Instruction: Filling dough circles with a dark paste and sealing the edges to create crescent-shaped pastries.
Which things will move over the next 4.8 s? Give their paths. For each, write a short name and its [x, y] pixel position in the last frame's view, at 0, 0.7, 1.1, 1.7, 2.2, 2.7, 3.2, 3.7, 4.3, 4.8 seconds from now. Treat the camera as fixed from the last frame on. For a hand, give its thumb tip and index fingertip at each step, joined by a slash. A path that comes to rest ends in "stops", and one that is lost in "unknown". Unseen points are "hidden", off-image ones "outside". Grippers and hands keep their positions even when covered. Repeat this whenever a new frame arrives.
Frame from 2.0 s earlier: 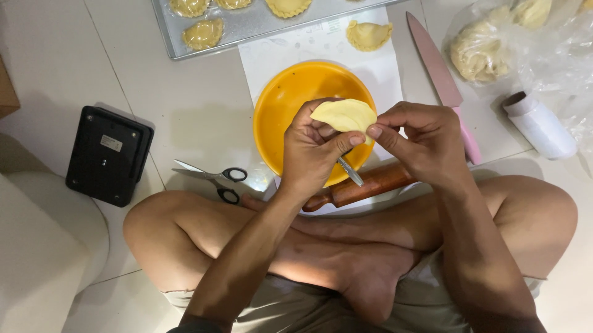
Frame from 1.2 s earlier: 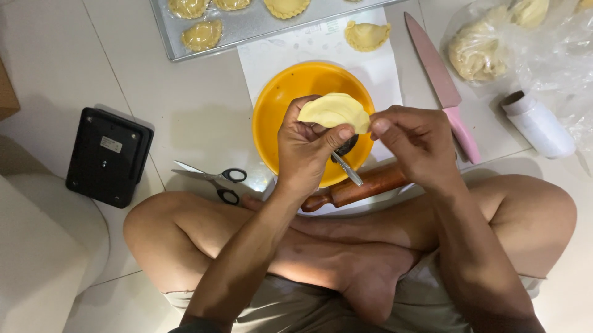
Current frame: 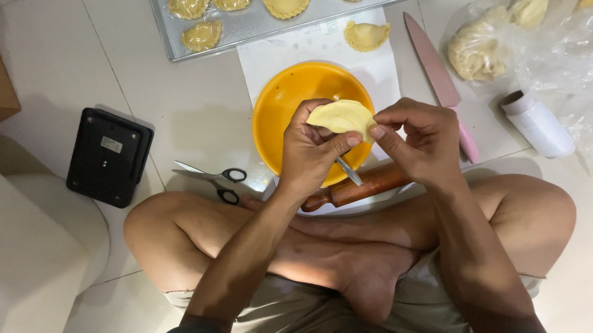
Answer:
pale yellow crescent pastry: [343, 117] [346, 125] [347, 127] [353, 124] [356, 127] [358, 129] [359, 130] [359, 133] [362, 137] [363, 138]
left hand: [358, 136]/[334, 105] [364, 144]/[349, 102] [365, 142]/[354, 106] [356, 137]/[349, 99] [363, 141]/[348, 109] [359, 137]/[352, 113] [357, 138]/[355, 115] [356, 142]/[356, 118] [364, 147]/[364, 124] [369, 153]/[368, 124]
right hand: [372, 127]/[369, 126] [370, 125]/[373, 128] [374, 125]/[371, 121] [395, 110]/[376, 117] [385, 114]/[374, 121] [385, 116]/[375, 126] [379, 126]/[376, 132] [375, 125]/[373, 130] [377, 123]/[376, 130] [377, 118]/[376, 125]

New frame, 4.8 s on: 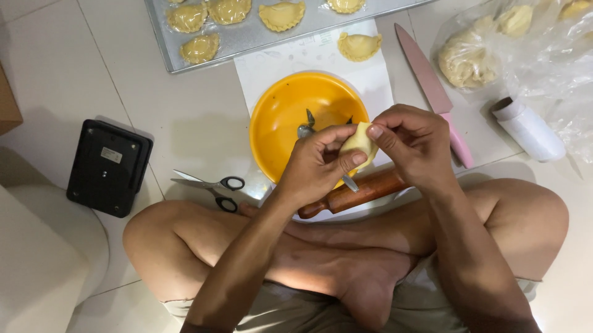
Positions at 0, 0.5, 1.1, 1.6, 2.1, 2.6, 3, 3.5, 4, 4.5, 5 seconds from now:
pale yellow crescent pastry: [359, 145] [358, 151] [355, 166] [351, 168] [346, 162] [338, 159] [340, 156] [346, 157] stops
left hand: [365, 160]/[363, 132] [365, 163]/[363, 143] [337, 141]/[354, 146] [355, 160]/[354, 157] [345, 149]/[349, 153] [329, 140]/[342, 146] [336, 137]/[345, 146] [347, 145]/[348, 138] [344, 148]/[346, 146] [342, 143]/[347, 139] [347, 143]/[346, 139]
right hand: [372, 126]/[370, 133] [367, 133]/[369, 139] [367, 138]/[368, 144] [364, 148]/[361, 147] [354, 144]/[353, 144] [361, 146]/[345, 137] [371, 148]/[346, 134] [359, 145]/[357, 142] [358, 142]/[358, 144] [355, 142]/[355, 139] [360, 143]/[356, 143]

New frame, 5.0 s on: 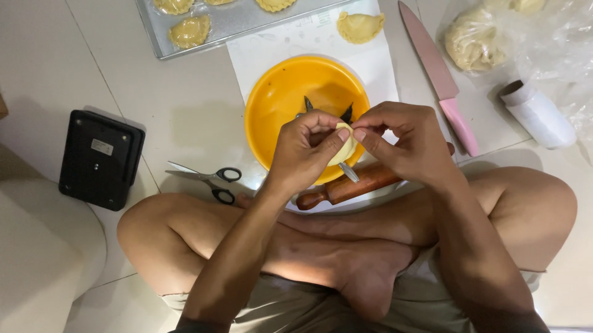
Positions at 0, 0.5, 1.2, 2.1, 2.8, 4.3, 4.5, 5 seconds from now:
left hand: [345, 133]/[345, 128] [343, 141]/[344, 138] [342, 132]/[347, 127] [341, 138]/[345, 136] [346, 137]/[348, 122] [350, 139]/[349, 118] [351, 142]/[350, 123] [351, 145]/[351, 136]
right hand: [359, 132]/[355, 133] [360, 139]/[361, 140] [353, 132]/[353, 124] [356, 135]/[357, 136] [358, 131]/[357, 135] [365, 134]/[365, 134] [365, 136]/[363, 135] [365, 144]/[364, 142]

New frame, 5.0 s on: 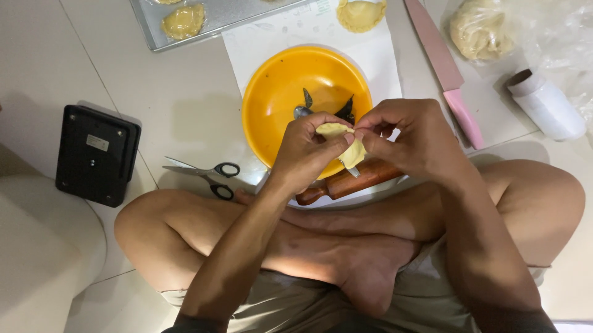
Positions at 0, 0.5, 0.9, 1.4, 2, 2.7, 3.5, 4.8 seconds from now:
left hand: [351, 138]/[351, 129] [344, 129]/[347, 122] [349, 134]/[352, 114] [352, 141]/[353, 126] [343, 133]/[344, 127] stops

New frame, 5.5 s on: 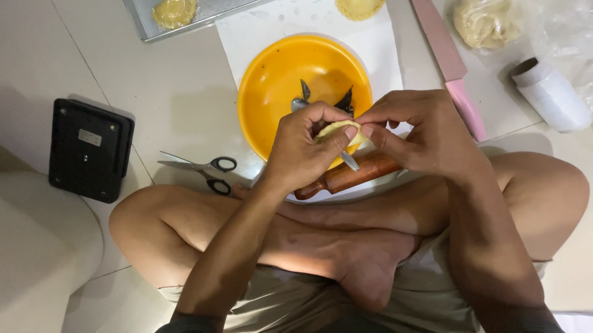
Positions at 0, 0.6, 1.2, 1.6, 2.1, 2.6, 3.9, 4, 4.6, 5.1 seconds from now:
pale yellow crescent pastry: [339, 132] [339, 132] [337, 131] [336, 136] [335, 132] [335, 132] [332, 123] [332, 122] [327, 118] [332, 120]
left hand: [346, 133]/[349, 124] [345, 131]/[350, 122] [350, 135]/[353, 121] [349, 142]/[356, 130] [342, 135]/[352, 126] [351, 138]/[358, 126] [344, 125]/[347, 119] [346, 124]/[349, 117] [341, 116]/[344, 112] [341, 123]/[347, 116]
right hand: [371, 126]/[366, 133] [365, 127]/[361, 128] [368, 124]/[368, 130] [367, 135]/[368, 136] [362, 129]/[359, 126] [370, 129]/[367, 130] [370, 128]/[364, 124] [370, 129]/[364, 124] [360, 113]/[349, 113] [360, 125]/[355, 117]

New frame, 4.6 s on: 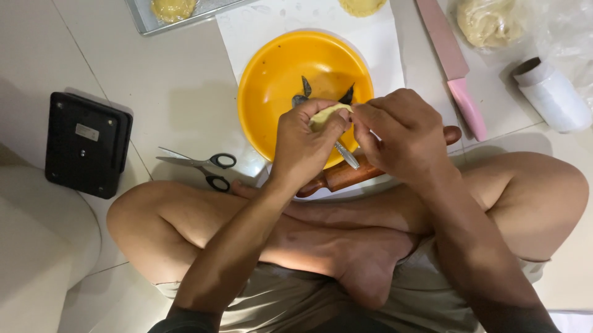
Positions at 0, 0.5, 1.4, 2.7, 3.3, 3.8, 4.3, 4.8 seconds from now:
pale yellow crescent pastry: [330, 115] [334, 117] [337, 126] [350, 109] [355, 101] [348, 102] [335, 93] [343, 90]
left hand: [344, 113]/[347, 109] [344, 120]/[350, 113] [333, 108]/[350, 102] [334, 101]/[333, 71] [345, 118]/[344, 91] [320, 96]/[336, 86] [334, 108]/[328, 80] [323, 100]/[336, 74]
right hand: [363, 110]/[353, 110] [362, 122]/[358, 114] [365, 124]/[364, 125] [354, 114]/[353, 107] [361, 104]/[361, 95] [364, 94]/[356, 94] [367, 92]/[355, 85] [346, 116]/[354, 81]

